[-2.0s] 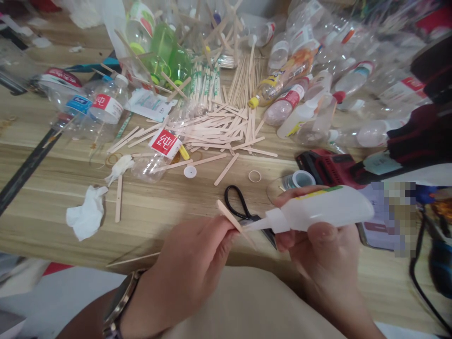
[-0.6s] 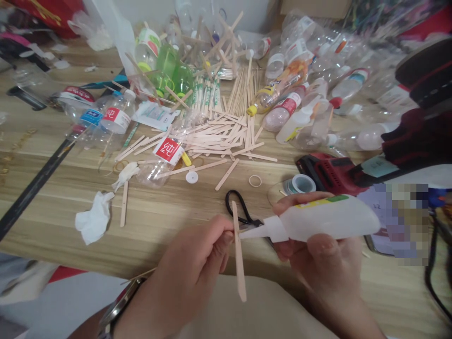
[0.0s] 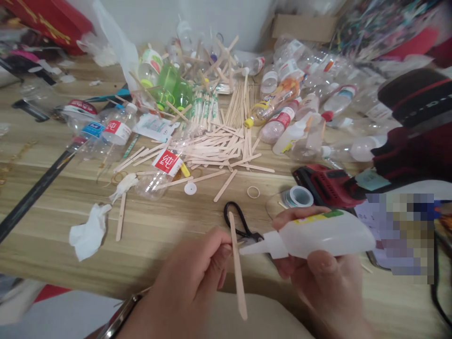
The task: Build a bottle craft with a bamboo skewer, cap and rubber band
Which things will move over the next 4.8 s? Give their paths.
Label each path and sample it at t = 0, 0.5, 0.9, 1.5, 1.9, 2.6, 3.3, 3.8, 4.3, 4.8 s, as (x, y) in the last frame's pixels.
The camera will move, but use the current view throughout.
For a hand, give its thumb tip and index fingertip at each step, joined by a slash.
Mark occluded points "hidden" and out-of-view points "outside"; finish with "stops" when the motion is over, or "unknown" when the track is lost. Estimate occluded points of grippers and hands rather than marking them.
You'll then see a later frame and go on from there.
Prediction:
white glue bottle with yellow-green label: (321, 236) (318, 234) (312, 232) (314, 229) (323, 231) (323, 240) (325, 246) stops
popsicle stick mounted on a bamboo skewer: (237, 259) (234, 241) (234, 242) (242, 259) (241, 260) (237, 265) (236, 266) stops
left hand: (228, 243)/(225, 272) (222, 244)/(226, 261) (221, 243)/(224, 263) (228, 252)/(228, 275) (228, 250)/(230, 269) (225, 249)/(228, 271) (225, 250)/(229, 267) (224, 250)/(227, 271) (223, 250)/(230, 266) (222, 253)/(226, 273)
right hand: (318, 249)/(301, 215) (307, 245)/(300, 214) (300, 242)/(297, 214) (310, 243)/(298, 214) (320, 243)/(306, 213) (311, 255)/(303, 220) (316, 265)/(308, 223) (313, 267)/(309, 228) (307, 268)/(307, 229) (314, 266)/(310, 226)

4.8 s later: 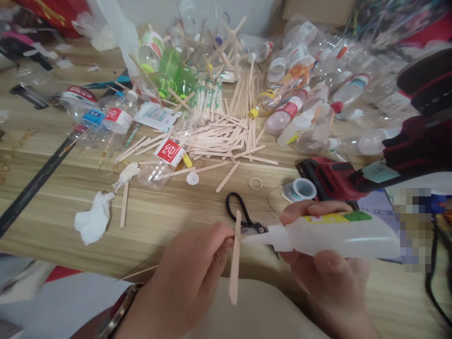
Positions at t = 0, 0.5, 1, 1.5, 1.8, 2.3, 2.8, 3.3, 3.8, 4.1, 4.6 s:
white glue bottle with yellow-green label: (333, 235) (345, 237) (337, 244) (304, 230) (287, 219) (281, 213) (283, 216) (290, 213) (288, 218) (290, 222) (291, 226)
popsicle stick mounted on a bamboo skewer: (236, 252) (228, 249) (229, 245) (226, 234) (227, 231) (227, 228) (227, 229) (227, 229) (228, 230) (228, 234) (229, 235)
left hand: (225, 240)/(229, 259) (228, 246)/(224, 274) (231, 241)/(229, 271) (229, 231)/(225, 262) (227, 228)/(224, 255) (228, 225)/(225, 250) (230, 227)/(227, 253) (230, 227)/(227, 252) (228, 228)/(227, 254) (225, 235)/(225, 255) (225, 237)/(226, 256)
right hand: (320, 252)/(316, 215) (347, 263)/(326, 214) (324, 272)/(319, 221) (297, 256)/(298, 214) (284, 242)/(285, 207) (275, 230)/(277, 206) (274, 232)/(278, 208) (286, 225)/(286, 204) (280, 231)/(282, 208) (280, 236)/(283, 210) (286, 241)/(287, 211)

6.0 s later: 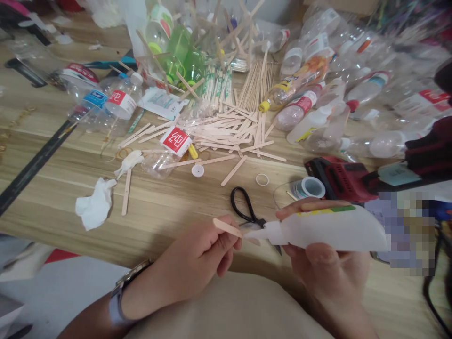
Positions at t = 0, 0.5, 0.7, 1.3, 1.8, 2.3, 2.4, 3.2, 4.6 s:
white glue bottle with yellow-green label: (325, 229) (358, 209) (345, 194) (263, 142) (265, 155) stops
popsicle stick mounted on a bamboo skewer: (236, 232) (231, 231) (230, 234) (214, 243) (208, 237) (206, 234) (210, 237) (208, 255) (224, 253)
wooden popsicle stick: (234, 170) (234, 170) (234, 170) (234, 170) (234, 170) (234, 170) (234, 170) (226, 229) (232, 231)
left hand: (238, 229)/(231, 256) (235, 229)/(232, 255) (230, 232)/(227, 255) (212, 241)/(210, 262) (208, 236)/(206, 253) (211, 226)/(203, 250) (210, 224)/(207, 248) (206, 234)/(206, 257) (221, 236)/(231, 255)
right hand: (312, 241)/(300, 209) (332, 208)/(343, 190) (314, 205)/(347, 175) (245, 166)/(242, 156) (243, 187)/(247, 160) (256, 188)/(245, 176) (248, 181)/(239, 175) (234, 231)/(235, 249) (236, 234)/(243, 259)

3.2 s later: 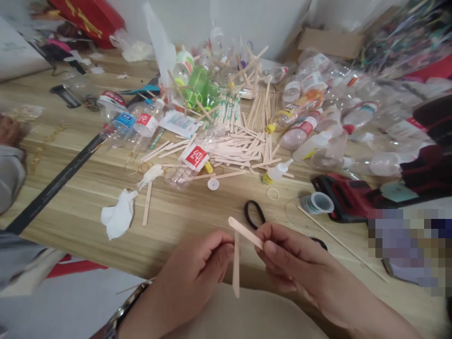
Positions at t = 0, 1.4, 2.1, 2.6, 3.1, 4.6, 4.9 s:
popsicle stick mounted on a bamboo skewer: (236, 264) (251, 262) (259, 278) (264, 283) (274, 296) (279, 306) (279, 306)
wooden popsicle stick: (253, 238) (257, 241) (261, 254) (264, 259) (269, 260) (270, 266) (270, 267)
left hand: (234, 243)/(232, 266) (247, 245)/(256, 265) (252, 259)/(252, 282) (257, 263)/(261, 290) (249, 274)/(267, 290) (270, 271)/(279, 295) (272, 273)/(293, 299)
right hand: (263, 239)/(262, 257) (264, 243)/(270, 267) (267, 255)/(276, 288) (268, 261)/(279, 296) (270, 268)/(280, 307) (270, 281)/(275, 303) (268, 282)/(276, 302)

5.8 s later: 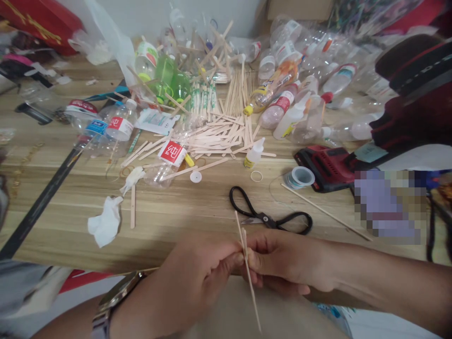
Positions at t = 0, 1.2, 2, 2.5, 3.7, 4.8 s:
popsicle stick mounted on a bamboo skewer: (250, 278) (236, 269) (237, 269) (240, 269) (241, 274) (243, 276)
wooden popsicle stick: (244, 247) (230, 246) (230, 250) (235, 247) (241, 250) (243, 257)
left hand: (237, 255)/(266, 270) (227, 249)/(233, 268) (231, 252)/(251, 261) (237, 247)/(258, 253) (241, 245)/(252, 266) (249, 252)/(263, 274)
right hand: (241, 259)/(252, 282) (236, 260)/(223, 240) (241, 270)/(221, 243) (238, 263)/(225, 244) (243, 264)/(226, 222) (242, 269)/(230, 227)

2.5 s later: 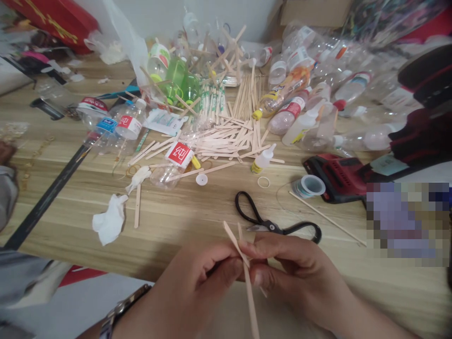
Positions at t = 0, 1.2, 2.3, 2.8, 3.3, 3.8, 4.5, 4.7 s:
popsicle stick mounted on a bamboo skewer: (248, 281) (249, 287) (251, 289) (252, 288) (252, 285) (237, 248) (228, 231) (229, 236)
wooden popsicle stick: (244, 258) (253, 262) (254, 270) (254, 271) (254, 270) (254, 252) (242, 257) (245, 266)
left hand: (246, 258)/(267, 265) (250, 256)/(259, 278) (259, 264)/(272, 288) (259, 262)/(275, 287) (259, 263)/(272, 282) (251, 239)/(246, 266) (242, 235)/(238, 257) (241, 242)/(237, 267)
right hand: (247, 276)/(235, 254) (253, 277)/(238, 232) (251, 282)/(243, 238) (258, 280)/(228, 251) (252, 276)/(227, 248) (255, 243)/(236, 223) (244, 252)/(228, 225) (246, 260)/(229, 231)

